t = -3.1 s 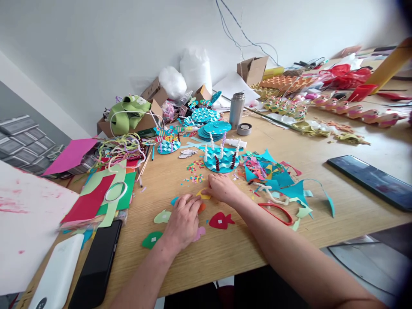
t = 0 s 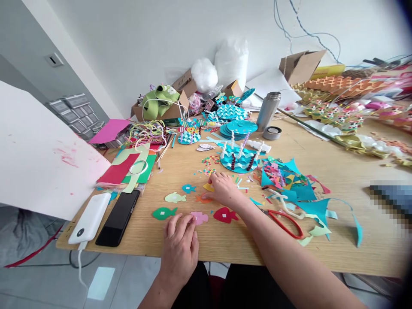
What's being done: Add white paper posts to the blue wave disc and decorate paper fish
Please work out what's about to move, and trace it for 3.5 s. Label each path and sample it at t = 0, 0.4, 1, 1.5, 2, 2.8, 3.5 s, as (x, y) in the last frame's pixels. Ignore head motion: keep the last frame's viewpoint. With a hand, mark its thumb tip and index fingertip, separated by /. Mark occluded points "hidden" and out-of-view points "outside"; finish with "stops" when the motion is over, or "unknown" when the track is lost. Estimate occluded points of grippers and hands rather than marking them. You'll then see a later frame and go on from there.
left hand: (192, 232)/(198, 219) (193, 231)/(198, 217) (165, 226)/(164, 214) (163, 221)/(166, 214) (173, 210)/(172, 199) (177, 204)/(178, 198) (191, 194)/(192, 189)
right hand: (202, 196)/(210, 185) (203, 197)/(208, 185) (203, 182)/(208, 184) (203, 182)/(209, 185) stops

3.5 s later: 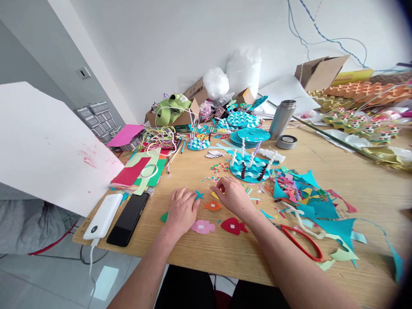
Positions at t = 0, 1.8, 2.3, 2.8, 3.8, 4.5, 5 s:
yellow paper fish: (215, 195) (215, 195) (215, 195) (215, 195) (216, 185) (207, 173) (202, 174)
right hand: (213, 187)/(219, 192) (246, 165)/(241, 176) (232, 168)/(230, 176) (224, 191)/(220, 186) (222, 186)/(220, 177) (244, 163)/(248, 155) (229, 169)/(229, 170)

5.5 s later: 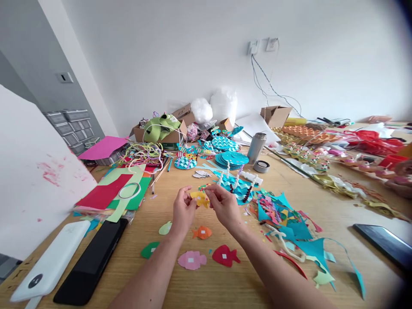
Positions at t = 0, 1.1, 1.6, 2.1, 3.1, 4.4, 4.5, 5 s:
left hand: (199, 198)/(193, 188) (206, 200)/(205, 200) (204, 199)/(200, 191) (202, 197)/(196, 186) (203, 198)/(196, 189) (203, 200)/(202, 193) stops
right hand: (207, 192)/(204, 195) (206, 198)/(205, 204) (206, 198)/(205, 204) (207, 200)/(204, 202) (206, 201)/(203, 205) (206, 202)/(205, 208) stops

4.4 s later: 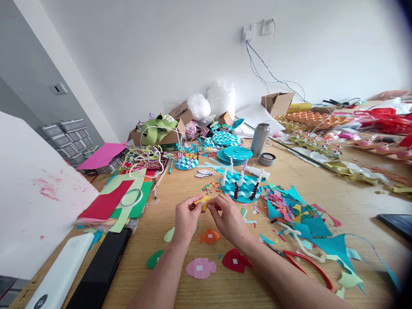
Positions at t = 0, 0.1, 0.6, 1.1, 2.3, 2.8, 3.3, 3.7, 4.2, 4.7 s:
left hand: (206, 202)/(204, 194) (206, 202)/(205, 195) (208, 202)/(205, 195) (209, 202)/(205, 196) (210, 203)/(205, 197) (210, 202)/(205, 197) (210, 204)/(205, 197) (204, 200)/(200, 191) (205, 203)/(204, 207) (208, 201)/(205, 206)

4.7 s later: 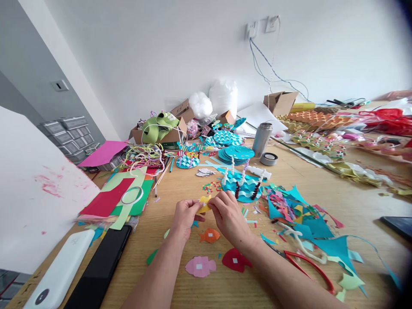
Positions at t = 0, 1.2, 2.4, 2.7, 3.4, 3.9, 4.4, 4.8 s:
yellow paper fish: (204, 204) (204, 204) (209, 216) stops
left hand: (209, 200)/(206, 205) (209, 202)/(207, 206) (197, 216)/(208, 217) (200, 219)/(211, 223) (197, 225)/(215, 224) stops
right hand: (212, 204)/(209, 208) (212, 201)/(210, 208) (216, 212)/(215, 217) stops

